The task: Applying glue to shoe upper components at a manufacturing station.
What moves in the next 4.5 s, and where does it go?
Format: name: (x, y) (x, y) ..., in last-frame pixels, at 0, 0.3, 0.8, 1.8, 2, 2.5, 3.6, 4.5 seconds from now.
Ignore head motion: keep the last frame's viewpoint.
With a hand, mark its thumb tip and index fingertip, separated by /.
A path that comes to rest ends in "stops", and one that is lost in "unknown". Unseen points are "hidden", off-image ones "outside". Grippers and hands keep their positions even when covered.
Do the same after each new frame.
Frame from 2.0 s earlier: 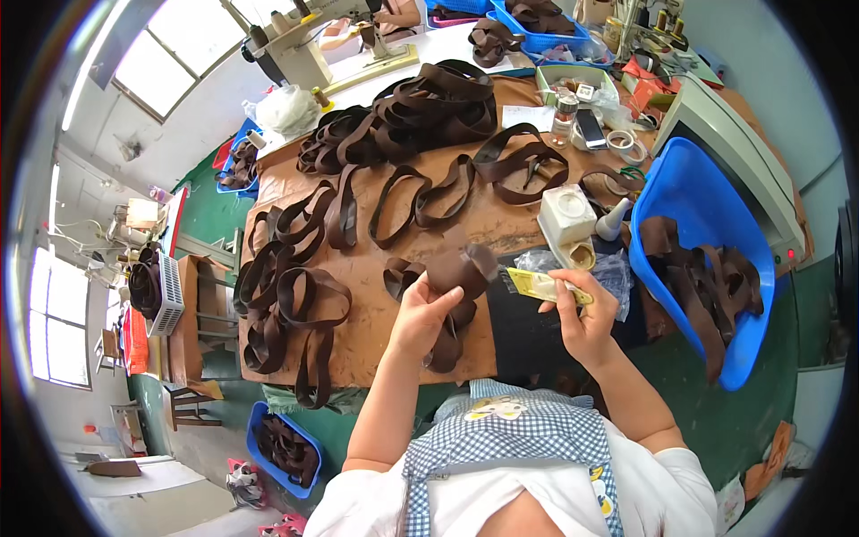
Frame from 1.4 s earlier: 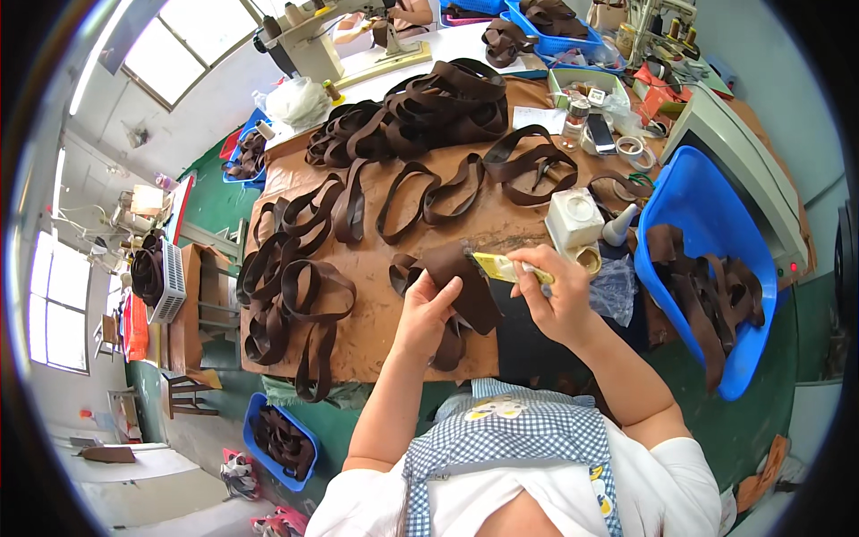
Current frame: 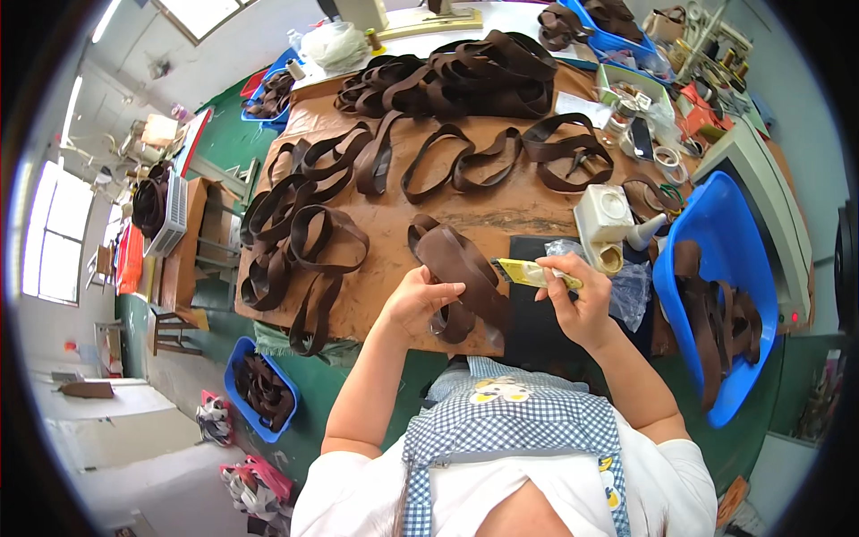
yellow glue brush: (532, 274) (495, 277) (449, 287) (518, 258) (551, 271) (620, 279) (610, 261) (630, 280)
brown fabric loop: (460, 271) (433, 282) (411, 283) (275, 250) (283, 246) (278, 243) (278, 243) hidden
brown fabric loop: (454, 322) (454, 322) (454, 322) (454, 322) (454, 322) (454, 322) (466, 235) (489, 263)
left hand: (460, 285)/(457, 264) (445, 290)/(454, 274) (409, 267)/(417, 257) (280, 254)/(279, 247) (287, 268)/(288, 260) (427, 318)/(414, 316) (475, 272)/(471, 241) (473, 270)/(470, 270)
right hand: (549, 273)/(542, 265) (513, 274)/(504, 265) (483, 294)/(462, 288) (541, 260)/(534, 253) (567, 270)/(562, 264) (629, 278)/(628, 274) (636, 255)/(624, 254) (654, 277)/(642, 274)

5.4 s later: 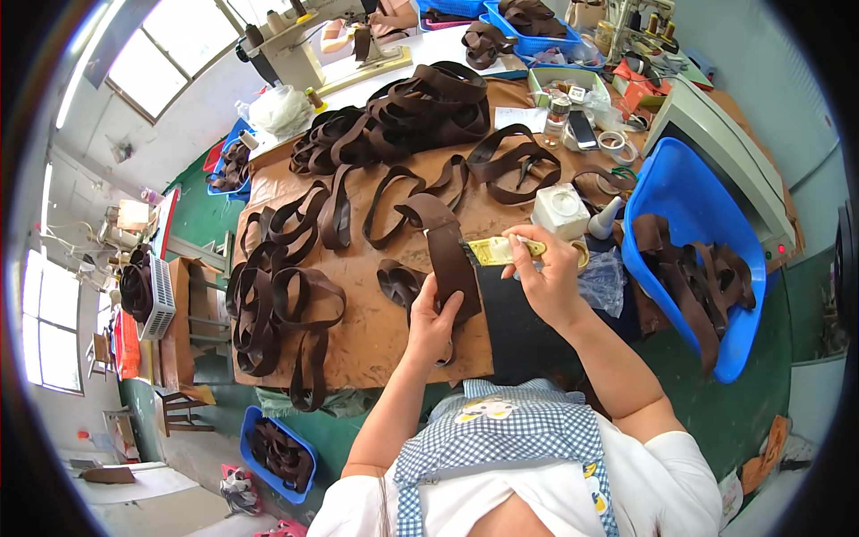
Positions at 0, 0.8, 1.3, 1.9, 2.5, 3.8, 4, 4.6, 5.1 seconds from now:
yellow glue brush: (499, 250) (531, 274) (525, 263) (478, 274) (518, 274) (450, 322) (456, 331) (479, 270) (525, 259)
brown fabric loop: (447, 255) (449, 264) (447, 276) (428, 280) (430, 297) (405, 318) (406, 314) (427, 291) (431, 295)
left hand: (461, 293)/(454, 269) (450, 280)/(445, 255) (445, 291)/(442, 265) (439, 293)/(434, 269) (427, 302)/(428, 280) (404, 301)/(400, 282) (399, 296)/(397, 281) (417, 290)/(418, 271) (410, 270)/(427, 267)
right hand: (515, 240)/(509, 235) (551, 269)/(541, 261) (547, 257)/(537, 251) (496, 263)/(488, 258) (538, 267)/(528, 262) (468, 321)/(458, 313) (478, 332)/(467, 325) (499, 269)/(490, 261) (548, 251)/(537, 246)

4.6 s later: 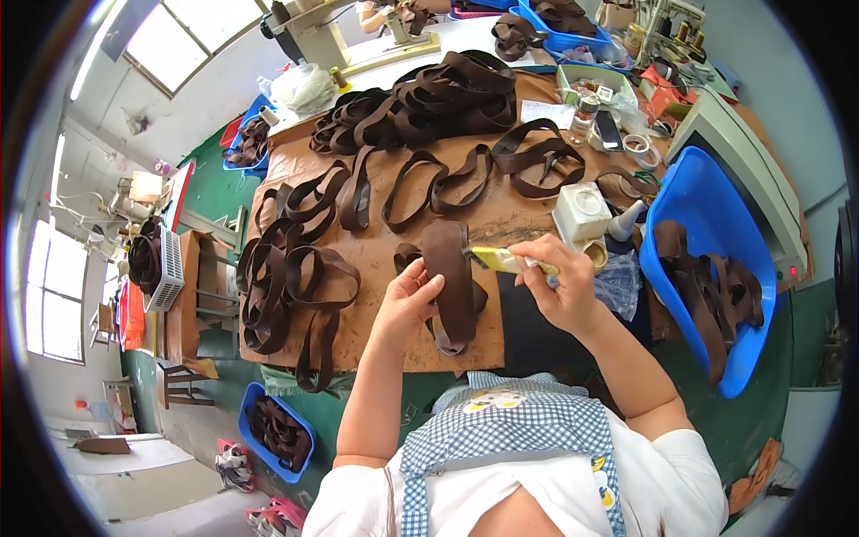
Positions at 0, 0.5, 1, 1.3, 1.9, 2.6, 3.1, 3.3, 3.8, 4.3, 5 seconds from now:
yellow glue brush: (505, 260) (551, 253) (527, 273) (510, 245) (521, 261) (603, 289) (601, 253) (610, 255) (614, 254) (608, 253) (612, 270)
brown fabric loop: (451, 278) (454, 284) (460, 256) (449, 259) (257, 199) (283, 227) (269, 227) stops
left hand: (438, 276)/(440, 257) (431, 255)/(449, 253) (458, 285)/(460, 260) (445, 301)/(444, 274) (248, 226)/(244, 211) (304, 238)/(311, 236) (422, 333)/(415, 337) (430, 326)/(417, 328) (431, 325)/(420, 310) (414, 327)/(399, 312) (422, 333)/(408, 331)
right hand: (524, 261)/(517, 252) (574, 247)/(564, 241) (549, 257)/(539, 255) (535, 241)/(524, 234) (540, 251)/(533, 249) (614, 282)/(610, 281) (607, 249)/(607, 245) (616, 249)/(615, 246) (622, 248)/(620, 246) (616, 248)/(615, 245) (622, 257)/(619, 261)

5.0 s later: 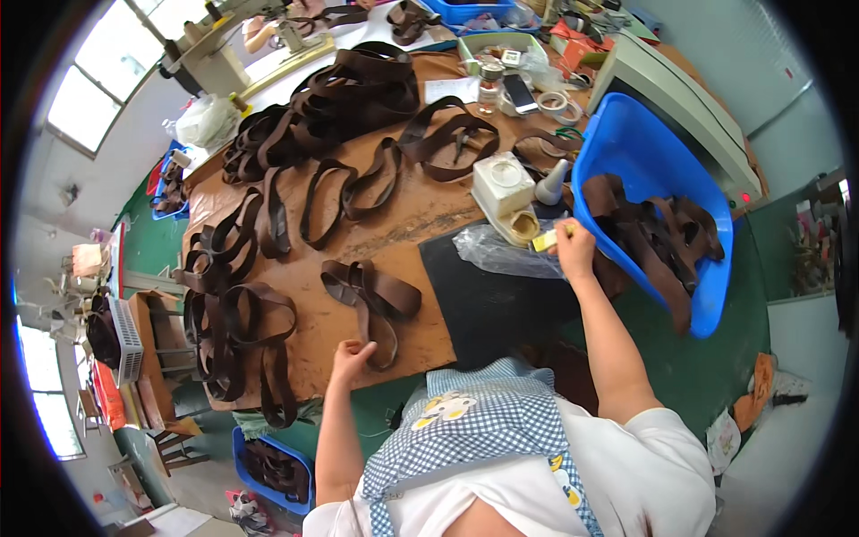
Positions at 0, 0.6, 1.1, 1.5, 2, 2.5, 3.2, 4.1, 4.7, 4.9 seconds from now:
yellow glue brush: (548, 239) (513, 245) (507, 245) (471, 258) (398, 261) (394, 265) (403, 302) (387, 283) (448, 249) (418, 257)
brown fabric loop: (372, 317) (372, 320) (367, 317) (357, 310) (357, 268) (356, 266) (358, 281) (364, 287) stops
left hand: (370, 344)/(358, 344) (374, 347)/(369, 348) (361, 343)/(372, 346) (362, 333)/(365, 318) (380, 316)/(376, 297) (382, 318)/(378, 304) (367, 306)/(370, 288) (361, 302)/(370, 289) (351, 302)/(353, 275) (367, 295)/(361, 268)
right hand: (556, 224)/(554, 228) (529, 228)/(523, 231) (521, 227)/(515, 231) (489, 235)/(480, 240) (412, 247)/(406, 243) (403, 250)/(402, 247) (411, 294)/(407, 288) (410, 293)/(393, 283) (466, 238)/(457, 233) (440, 242)/(428, 238)

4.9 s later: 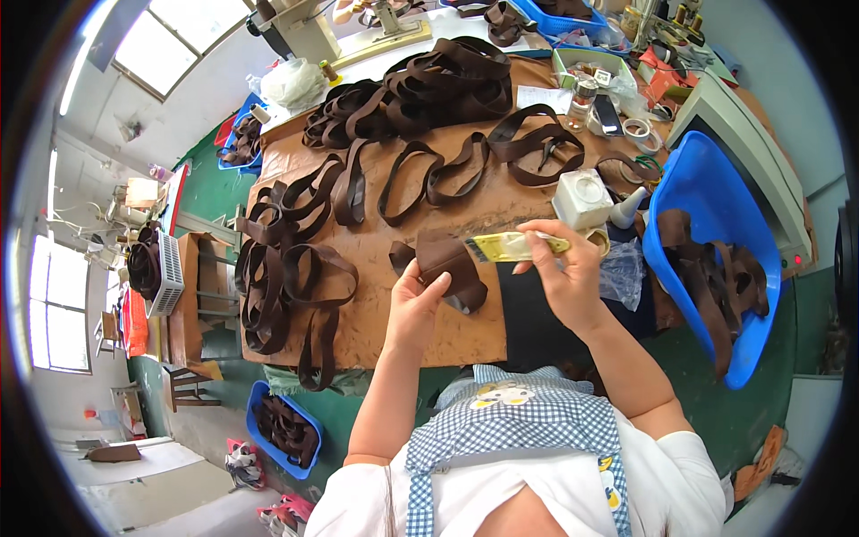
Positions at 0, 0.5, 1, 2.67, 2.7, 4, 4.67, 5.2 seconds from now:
yellow glue brush: (510, 247) (494, 274) (519, 269) (542, 263) (544, 263) (610, 274) (612, 247) (607, 265)
brown fabric loop: (448, 266) (444, 273) (440, 278) (301, 204) (294, 194) (308, 181) stops
brown fabric loop: (401, 255) (401, 255) (401, 255) (401, 255) (401, 255) (401, 255) (401, 255) (456, 262)
left hand: (447, 275)/(445, 248) (425, 267)/(426, 249) (429, 279)/(430, 257) (296, 218)/(285, 208) (291, 211)/(279, 203) (447, 310)/(448, 319) (453, 297)/(440, 298) (441, 287)/(433, 293)
right hand: (534, 237)/(523, 231) (512, 268)/(506, 262) (537, 264)/(529, 257) (557, 258)/(551, 254) (562, 259)/(556, 255) (621, 269)/(618, 266) (616, 245)/(615, 241) (626, 254)/(619, 257)

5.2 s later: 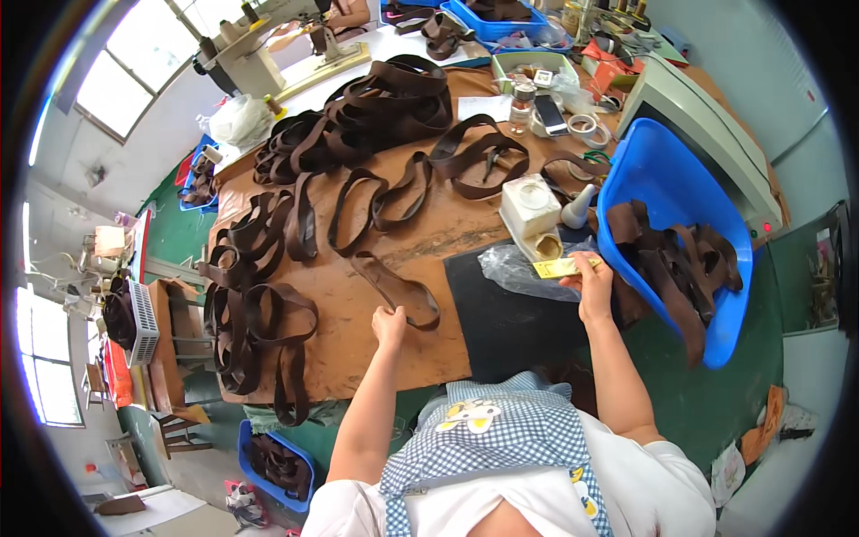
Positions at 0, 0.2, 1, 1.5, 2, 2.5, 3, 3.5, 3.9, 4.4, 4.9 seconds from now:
yellow glue brush: (560, 267) (545, 267) (426, 274) (426, 299) (474, 319) (462, 287) (416, 289) (447, 321) (441, 296) (418, 295) (409, 294)
brown fabric loop: (397, 290) (398, 314) (371, 281) (374, 288) (389, 308) (383, 302) (373, 310) (377, 313) (366, 317) (370, 324) (379, 328)
left hand: (399, 310)/(392, 317) (388, 314)/(387, 323) (399, 314)/(392, 293) (386, 302)/(388, 286) (375, 302)/(383, 289) (388, 312)/(391, 286) (384, 312)/(386, 294) (365, 310)/(371, 292) (377, 319)/(375, 296) (378, 322)/(374, 297) (368, 309)/(370, 291)
right hand: (577, 253)/(571, 257) (566, 253)/(558, 256) (439, 259)/(434, 259) (438, 286)/(434, 285) (487, 306)/(481, 305) (477, 275)/(469, 271) (427, 273)/(423, 272) (460, 310)/(453, 307) (458, 284)/(450, 279) (433, 280)/(427, 278) (420, 282)/(414, 278)

